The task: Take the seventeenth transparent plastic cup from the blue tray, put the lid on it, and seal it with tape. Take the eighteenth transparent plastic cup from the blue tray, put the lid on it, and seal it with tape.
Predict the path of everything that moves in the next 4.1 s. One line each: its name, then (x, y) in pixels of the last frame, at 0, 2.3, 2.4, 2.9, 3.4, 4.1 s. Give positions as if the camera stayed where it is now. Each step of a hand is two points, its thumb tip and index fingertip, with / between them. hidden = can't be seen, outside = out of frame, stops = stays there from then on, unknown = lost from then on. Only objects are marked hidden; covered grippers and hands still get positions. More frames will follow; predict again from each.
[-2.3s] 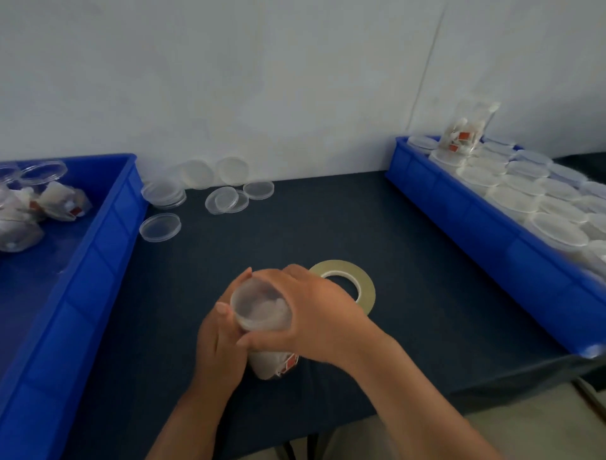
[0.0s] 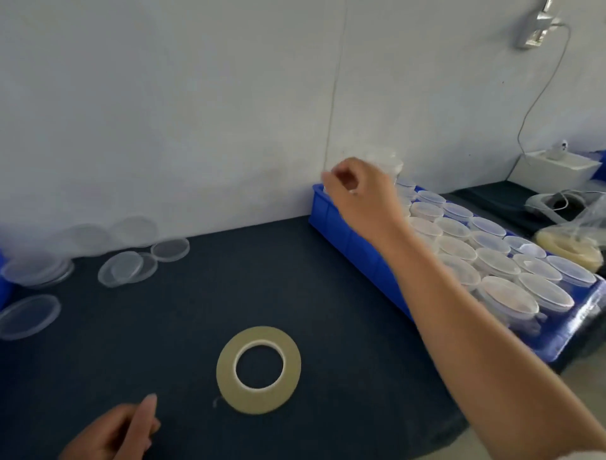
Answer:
clear plastic cup of tea bags: hidden hidden outside outside (147, 406) (141, 412)
round translucent plastic lid: (28, 316) (28, 316) (28, 316) (28, 316) (28, 316) (44, 323)

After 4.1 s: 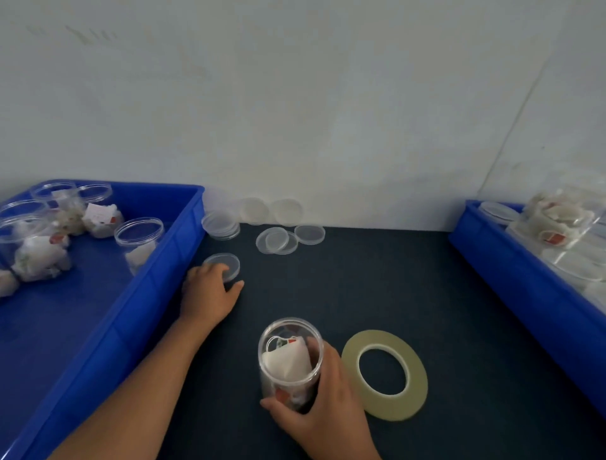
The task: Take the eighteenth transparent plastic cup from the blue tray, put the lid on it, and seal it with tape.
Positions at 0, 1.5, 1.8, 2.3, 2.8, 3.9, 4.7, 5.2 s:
clear plastic cup of tea bags: (291, 365) (294, 372) (303, 367) (299, 391) (298, 392) (310, 381) (303, 383) (298, 371)
round translucent plastic lid: (222, 267) (284, 341) (306, 344) (302, 377) (301, 377) (312, 361) (304, 351) (298, 350)
left hand: (241, 283)/(225, 271) (312, 348)/(311, 307) (347, 403)/(332, 323) (333, 401)/(349, 354) (357, 420)/(306, 316) (344, 378)/(317, 317) (336, 391)/(329, 313) (368, 394)/(363, 351)
right hand: (260, 417)/(298, 343) (263, 410)/(298, 343) (275, 394)/(295, 346) (267, 416)/(291, 350) (263, 420)/(291, 356) (274, 404)/(309, 349) (353, 402)/(365, 375) (383, 418)/(384, 417)

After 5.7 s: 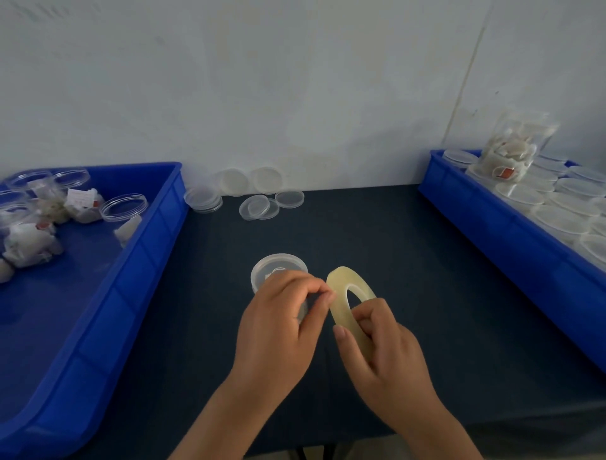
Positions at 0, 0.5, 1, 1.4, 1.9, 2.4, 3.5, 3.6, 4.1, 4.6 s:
clear plastic cup of tea bags: (281, 292) (281, 292) (281, 292) (284, 297) (287, 312) (286, 315) (271, 324) (271, 324) (276, 307) (270, 317)
round translucent plastic lid: (279, 272) (279, 272) (279, 272) (282, 271) (292, 278) (292, 279) (281, 284) stops
yellowish tape roll: (354, 305) (344, 302) (339, 307) (332, 294) (333, 307) (332, 308) (321, 295) (316, 297) (320, 309) (321, 309)
left hand: (328, 289)/(327, 294) (347, 319)/(323, 290) (294, 314)/(301, 304) (292, 296)/(263, 264) (319, 306)/(284, 263) (306, 296)/(282, 268) (263, 278)/(274, 270) (264, 278)/(280, 283) (295, 291)/(269, 267) (275, 278)/(268, 255)
right hand: (338, 330)/(349, 327) (346, 315)/(332, 317) (331, 320)/(324, 330) (321, 304)/(335, 324) (318, 299)/(324, 321) (314, 293)/(321, 318) (304, 294)/(301, 266) (300, 296)/(294, 267) (305, 299)/(298, 282) (313, 314)/(309, 290)

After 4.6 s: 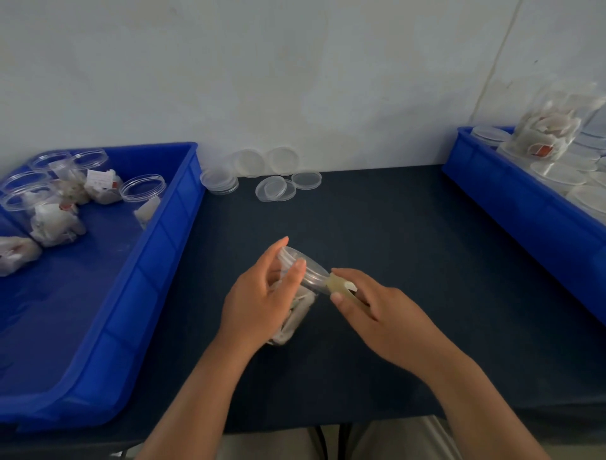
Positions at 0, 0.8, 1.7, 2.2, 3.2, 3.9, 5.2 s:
clear plastic cup of tea bags: (293, 299) (285, 297) (279, 295) (282, 299) (287, 313) (291, 311) (280, 315)
round translucent plastic lid: (305, 267) (294, 260) (296, 263) (292, 260) (299, 274) (296, 272) (288, 274)
yellowish tape roll: (347, 291) (335, 282) (344, 282) (331, 278) (338, 280) (342, 292) (337, 285)
left hand: (298, 260)/(289, 237) (280, 262)/(283, 247) (288, 246)/(303, 259) (275, 242)/(294, 257) (281, 254)/(302, 276) (320, 271)/(277, 240) (297, 287)/(286, 265)
right hand: (337, 296)/(331, 272) (317, 279)/(314, 259) (330, 286)/(328, 251) (313, 272)/(304, 250) (327, 284)/(319, 259) (322, 287)/(317, 269) (315, 291)/(320, 270)

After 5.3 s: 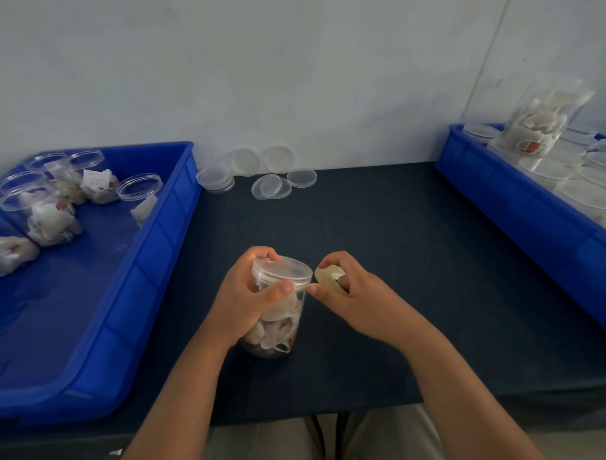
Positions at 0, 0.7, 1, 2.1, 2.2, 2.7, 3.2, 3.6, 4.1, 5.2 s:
clear plastic cup of tea bags: (276, 309) (282, 305) (284, 307) (279, 306) (279, 304) (279, 303) (280, 302) (280, 303) (389, 226) (556, 130)
round translucent plastic lid: (282, 269) (293, 265) (292, 266) (275, 265) (275, 264) (277, 263) (279, 262) (280, 264) (412, 182) (581, 92)
yellowish tape roll: (332, 279) (342, 289) (343, 293) (353, 278) stops
left hand: (291, 284)/(283, 261) (303, 278)/(288, 252) (316, 286)/(280, 255) (293, 278)/(268, 259) (292, 275)/(269, 257) (264, 254)/(270, 255) (246, 251)/(269, 253) (245, 255)/(265, 242) (282, 268)/(288, 262) unknown
right hand: (311, 285)/(321, 271) (331, 287)/(317, 292) (328, 284)/(316, 288) (321, 295)/(323, 283) (314, 286)/(318, 269) (301, 264)/(289, 245) (305, 262)/(295, 242) (303, 263)/(295, 244) (368, 232)/(399, 176) (530, 139)/(565, 140)

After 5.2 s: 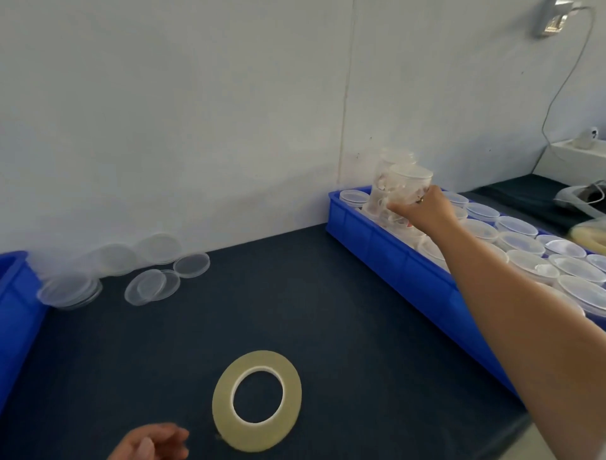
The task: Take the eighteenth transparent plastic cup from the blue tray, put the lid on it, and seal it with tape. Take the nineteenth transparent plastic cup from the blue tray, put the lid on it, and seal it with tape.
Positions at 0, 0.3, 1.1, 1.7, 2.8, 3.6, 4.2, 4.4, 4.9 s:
clear plastic cup of tea bags: (405, 197) (396, 191) (390, 196) stops
clear plastic cup of tea bags: outside outside outside outside (75, 400) (158, 450) (160, 445) (159, 446) (162, 452)
round translucent plastic lid: (411, 173) (402, 167) (392, 171) stops
round translucent plastic lid: (145, 286) (145, 286) (145, 286) (145, 286) (145, 286) (145, 286) (136, 286) (121, 306) (140, 433)
right hand: (389, 206)/(414, 203) (380, 198)/(410, 194) (239, 350)/(272, 379) outside outside/(167, 453) outside/(168, 406) outside/(166, 408) outside/(165, 409) outside/(164, 403)

